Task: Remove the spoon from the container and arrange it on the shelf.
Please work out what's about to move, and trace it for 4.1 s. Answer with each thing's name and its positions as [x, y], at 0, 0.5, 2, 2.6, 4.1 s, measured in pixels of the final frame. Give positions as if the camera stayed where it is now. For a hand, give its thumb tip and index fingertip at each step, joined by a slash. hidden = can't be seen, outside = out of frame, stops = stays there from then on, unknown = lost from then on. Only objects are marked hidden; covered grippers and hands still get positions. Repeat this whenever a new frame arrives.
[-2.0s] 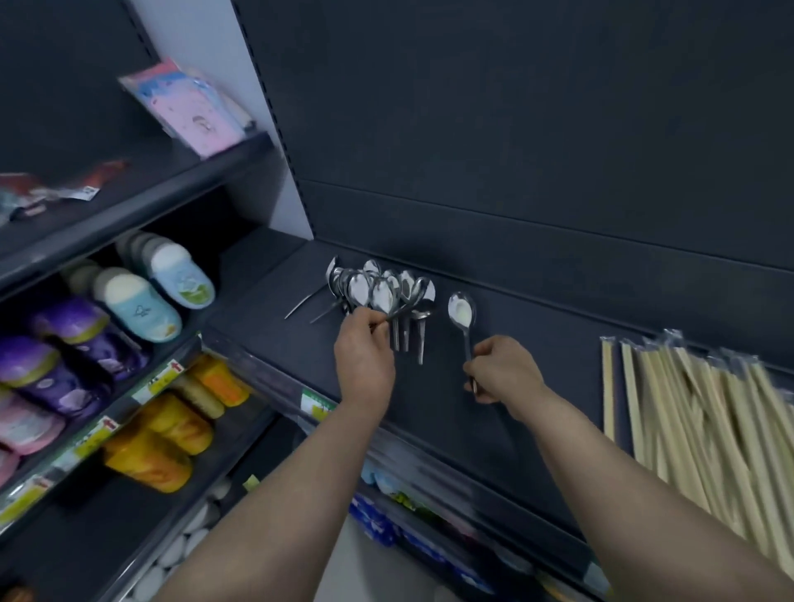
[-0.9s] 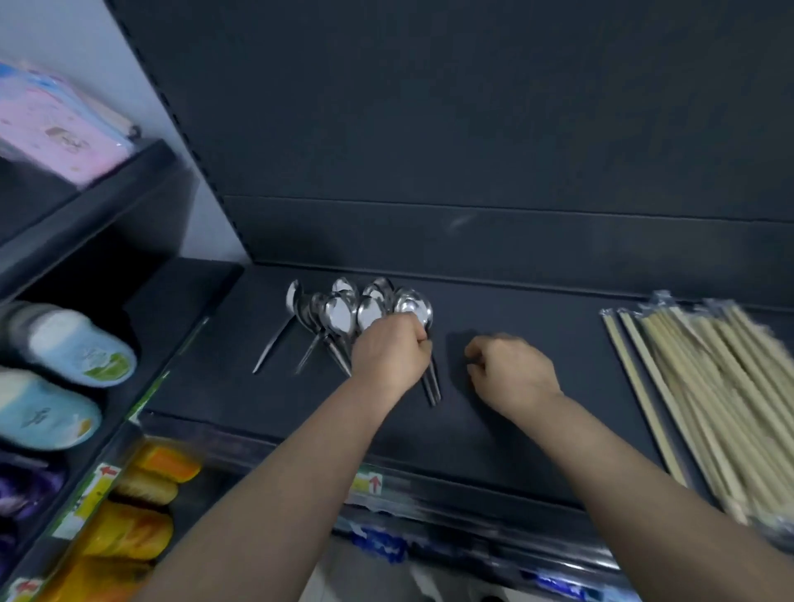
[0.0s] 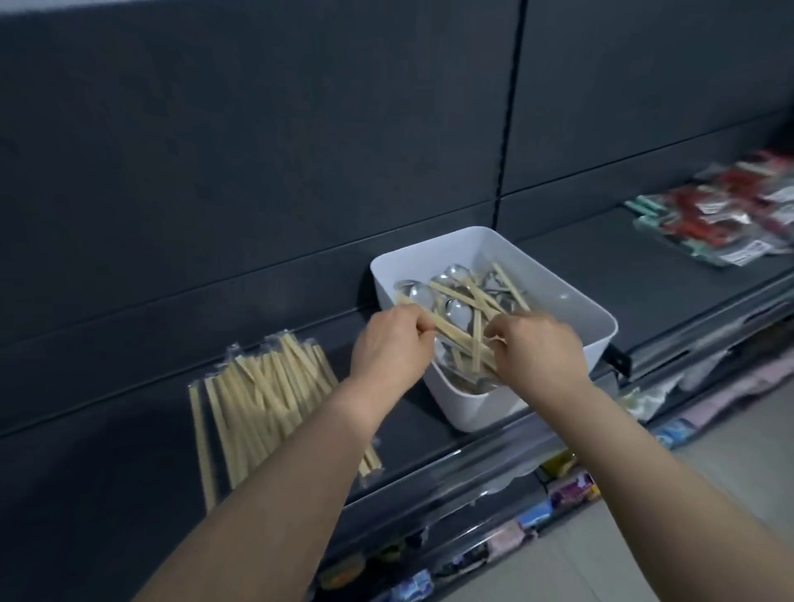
wrapped wooden chopsticks: hidden hidden [400, 310] [369, 401] hidden
left hand: [425, 326]/[433, 333] [456, 309]/[463, 315] [338, 329]/[336, 338] [347, 325]/[353, 320] [468, 299]/[455, 308]
right hand: [504, 336]/[487, 329] [519, 322]/[508, 318] [392, 306]/[383, 296] [398, 307]/[381, 306] [502, 237]/[486, 219]

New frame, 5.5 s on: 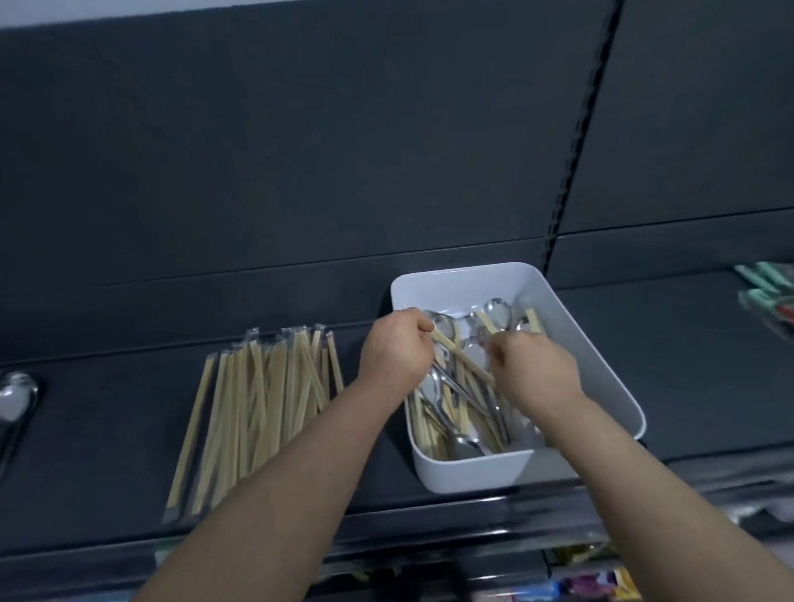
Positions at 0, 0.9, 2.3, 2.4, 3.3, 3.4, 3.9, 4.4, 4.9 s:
steel spoon: hidden [501, 394] [524, 361] [524, 363] [416, 340] [347, 370] [78, 466] [9, 419] [16, 426]
steel spoon: hidden hidden [451, 348] [454, 405] [355, 352] [288, 392] outside outside outside
left hand: [416, 328]/[428, 322] [430, 340]/[441, 337] [453, 360]/[442, 371] [444, 383]/[440, 379] [361, 353]/[353, 344] [296, 399]/[287, 392] outside outside outside
right hand: [502, 353]/[486, 348] [495, 373]/[502, 368] [531, 353]/[525, 339] [530, 353]/[525, 338] [421, 321]/[418, 309] [350, 349]/[346, 335] [75, 450]/[87, 445] [2, 405]/[22, 399] outside/[15, 383]

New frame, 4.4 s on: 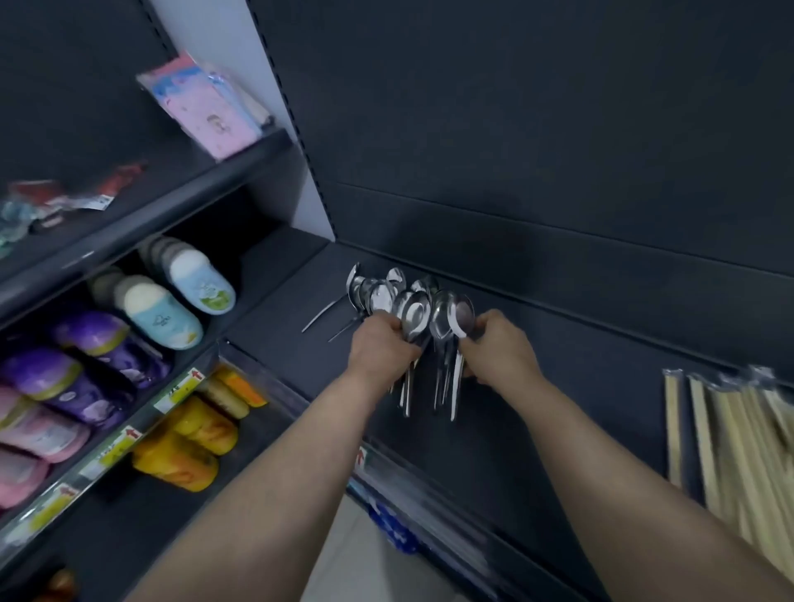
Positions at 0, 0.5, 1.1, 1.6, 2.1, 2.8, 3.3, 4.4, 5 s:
steel spoon: [412, 341] [409, 323] hidden hidden hidden hidden hidden hidden hidden
left hand: [415, 354]/[407, 339] [416, 332]/[394, 303] [534, 420]/[539, 414] outside outside outside outside outside outside
right hand: [460, 332]/[470, 330] [442, 312]/[454, 305] [618, 457]/[597, 435] outside unknown

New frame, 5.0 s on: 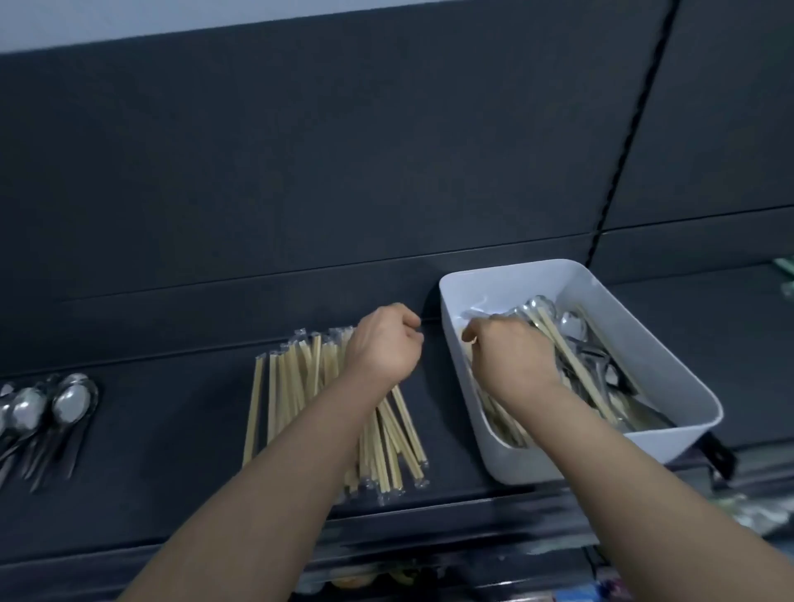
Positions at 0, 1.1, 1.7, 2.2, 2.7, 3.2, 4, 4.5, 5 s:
steel soup spoon: hidden hidden [532, 308] [334, 341] outside outside hidden hidden hidden
stacked steel soup spoons: hidden [571, 363] [552, 322] [373, 326] [89, 477] [44, 425] [59, 425] [59, 425] hidden
left hand: [411, 326]/[418, 318] [500, 356]/[506, 356] [537, 329]/[544, 335] [334, 354]/[347, 355] outside outside outside [174, 446]/[186, 440] [503, 374]/[513, 366]
right hand: [488, 343]/[464, 331] [591, 381]/[596, 378] [563, 339]/[574, 343] [389, 359]/[395, 370] [112, 501]/[92, 516] [62, 442]/[41, 448] [52, 439]/[63, 435] [258, 441]/[262, 426] [609, 397]/[581, 386]

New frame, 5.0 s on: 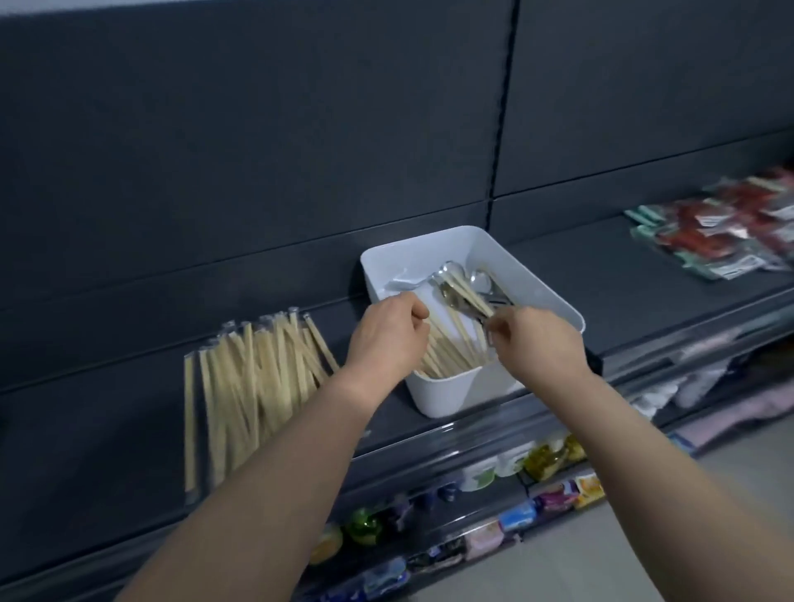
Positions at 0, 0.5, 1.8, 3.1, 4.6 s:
bunch of wrapped chopsticks: [437, 350] [428, 350] [440, 328] [281, 387] hidden
left hand: [421, 322]/[428, 315] [447, 312]/[444, 302] [438, 300]/[438, 302] [254, 361]/[260, 349] [432, 317]/[433, 324]
right hand: [505, 326]/[485, 323] [503, 312]/[504, 311] [484, 299]/[471, 288] [319, 330]/[306, 330] [501, 302]/[478, 304]

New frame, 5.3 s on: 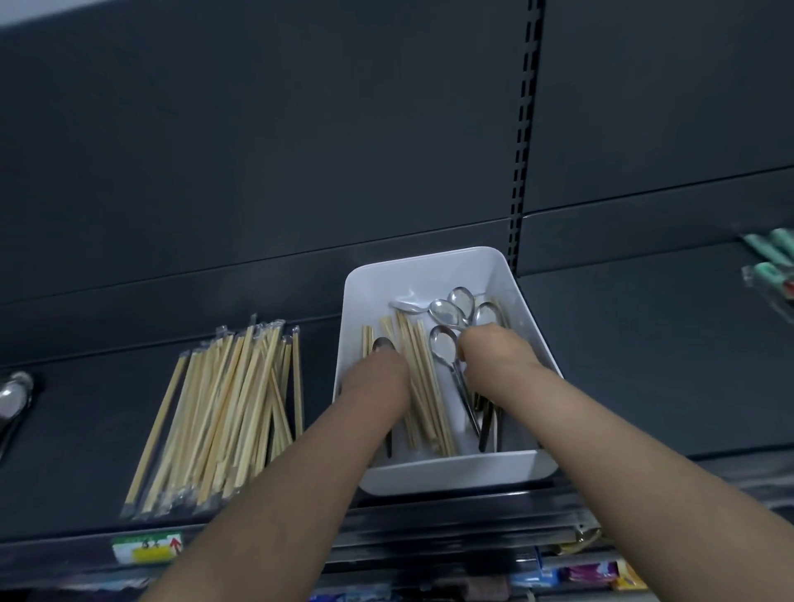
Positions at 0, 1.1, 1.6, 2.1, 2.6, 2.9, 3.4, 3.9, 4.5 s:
steel spoon: [386, 379] [469, 365] [414, 331] [409, 370] [417, 348] [340, 272] [14, 460] [1, 482] outside
bunch of steel spoons: hidden [521, 317] [479, 325] [464, 377] [469, 338] [391, 282] [83, 436] [58, 457] outside
steel spoon: hidden hidden [421, 373] [426, 391] [345, 415] [292, 431] [195, 459] [178, 479] [178, 479]
left hand: [378, 384]/[377, 346] [505, 388]/[479, 373] [418, 359]/[409, 365] [431, 390]/[404, 353] [408, 359]/[406, 370] [332, 281]/[335, 298] [0, 472]/[5, 477] outside/[3, 495] outside
right hand: [484, 355]/[468, 348] [535, 328]/[519, 316] [504, 343]/[491, 335] [466, 398]/[487, 357] [482, 363]/[481, 363] [398, 302]/[400, 308] [96, 457]/[96, 458] [65, 477]/[69, 478] outside

